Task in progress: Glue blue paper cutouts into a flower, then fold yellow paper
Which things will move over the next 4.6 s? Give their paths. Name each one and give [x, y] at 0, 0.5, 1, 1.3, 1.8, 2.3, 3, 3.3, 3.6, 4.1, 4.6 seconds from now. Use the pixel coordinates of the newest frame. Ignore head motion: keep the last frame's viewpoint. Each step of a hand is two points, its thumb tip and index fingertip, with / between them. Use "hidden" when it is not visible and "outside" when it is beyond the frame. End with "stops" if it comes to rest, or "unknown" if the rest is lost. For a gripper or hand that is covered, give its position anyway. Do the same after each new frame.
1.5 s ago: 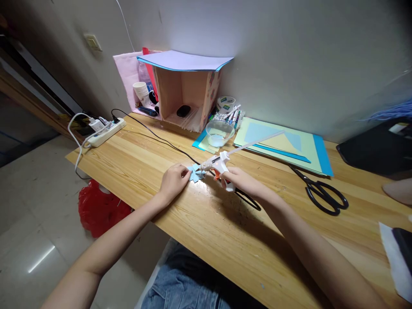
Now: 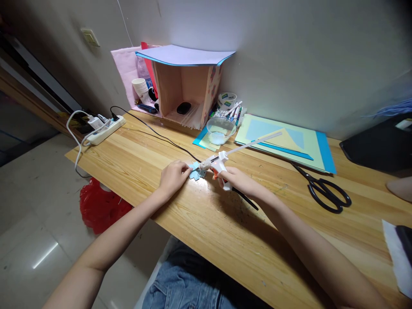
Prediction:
white hot glue gun: [218, 162] [220, 160] [227, 155] [226, 155] [225, 155] [226, 155] [228, 155] [223, 158] [218, 161] stops
right hand: [217, 173]/[217, 181] [221, 172]/[218, 177] [229, 166]/[232, 176] [228, 167]/[231, 176] [229, 169]/[228, 176] [228, 169]/[229, 175] [229, 168]/[230, 175] [223, 171]/[221, 177] [218, 173]/[216, 179] [217, 174]/[219, 181] [218, 173]/[220, 179]

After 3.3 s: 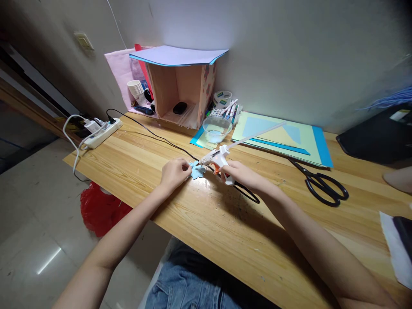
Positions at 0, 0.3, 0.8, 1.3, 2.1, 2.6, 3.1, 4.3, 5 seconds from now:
white hot glue gun: [219, 157] [214, 160] [213, 161] [215, 160] [217, 159] [225, 152] [228, 150] [230, 149] [236, 154]
right hand: [220, 170]/[218, 175] [214, 172]/[213, 178] [214, 173]/[216, 180] [215, 172]/[217, 178] [218, 171]/[215, 176] [227, 164]/[228, 172] [230, 160]/[228, 168] [232, 159]/[230, 167] [236, 159]/[226, 164]

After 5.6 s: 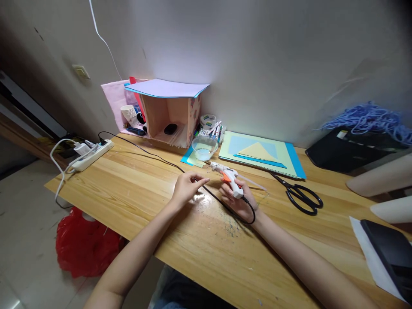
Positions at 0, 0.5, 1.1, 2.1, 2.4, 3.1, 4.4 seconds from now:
left hand: [209, 179]/[206, 181] [200, 176]/[199, 174] [186, 167]/[187, 166] [209, 179]/[212, 179] [211, 177]/[209, 178] [218, 182]/[221, 185] [215, 181]/[217, 177]
right hand: [233, 180]/[224, 181] [229, 182]/[219, 183] [230, 182]/[220, 183] [231, 182]/[219, 179] [229, 183]/[219, 182] [221, 190]/[218, 195] [223, 189]/[218, 199]

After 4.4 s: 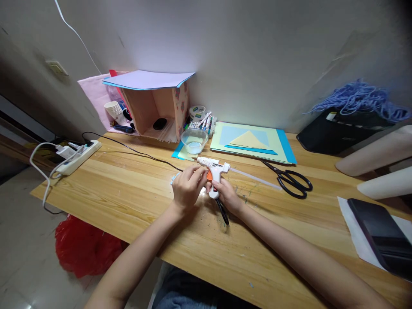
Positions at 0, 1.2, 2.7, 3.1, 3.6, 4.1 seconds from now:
white hot glue gun: [216, 170] [215, 171] [219, 169] [224, 165] stops
left hand: [204, 174]/[205, 170] [193, 170]/[193, 172] [199, 172]/[201, 174] [182, 155]/[183, 155] [188, 132]/[190, 129] [188, 134]/[188, 135]
right hand: [212, 181]/[208, 191] [210, 183]/[203, 179] [216, 178]/[207, 171] [221, 173]/[213, 169] stops

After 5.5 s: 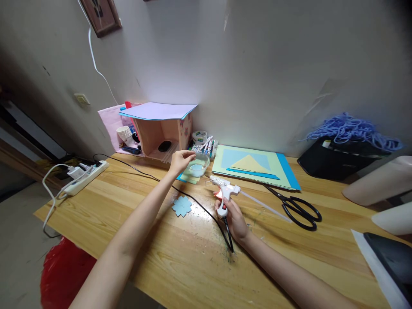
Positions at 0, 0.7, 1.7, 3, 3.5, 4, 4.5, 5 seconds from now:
white hot glue gun: [227, 190] [226, 190] [227, 190] [226, 192] [216, 199] [216, 198] stops
light blue paper flower: [182, 206] [182, 206] [182, 206] [183, 206] [185, 193] stops
left hand: [195, 156]/[196, 153] [196, 157]/[197, 154] [198, 158]/[195, 155] [185, 204]/[180, 199] [185, 187]/[183, 188] stops
right hand: [225, 198]/[216, 196] [225, 197]/[217, 200] [225, 197]/[218, 201] [225, 201]/[217, 200] [216, 212]/[215, 225] [217, 208]/[212, 216] [217, 206]/[211, 214] [219, 206]/[211, 212]

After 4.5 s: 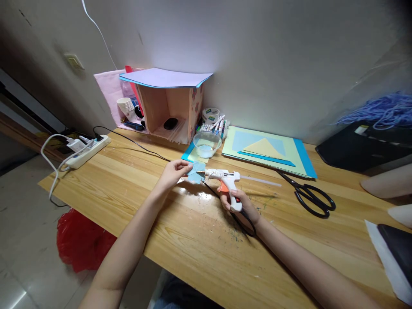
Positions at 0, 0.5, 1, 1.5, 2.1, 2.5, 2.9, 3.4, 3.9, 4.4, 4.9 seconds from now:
right hand: [229, 188]/[220, 195] [231, 188]/[221, 193] [231, 188]/[219, 190] [233, 185]/[225, 188] [234, 187]/[225, 190] [230, 190]/[223, 198] [228, 190]/[222, 200] [232, 186]/[226, 194] [230, 189]/[228, 201] [229, 189]/[225, 200] [230, 187]/[226, 197]

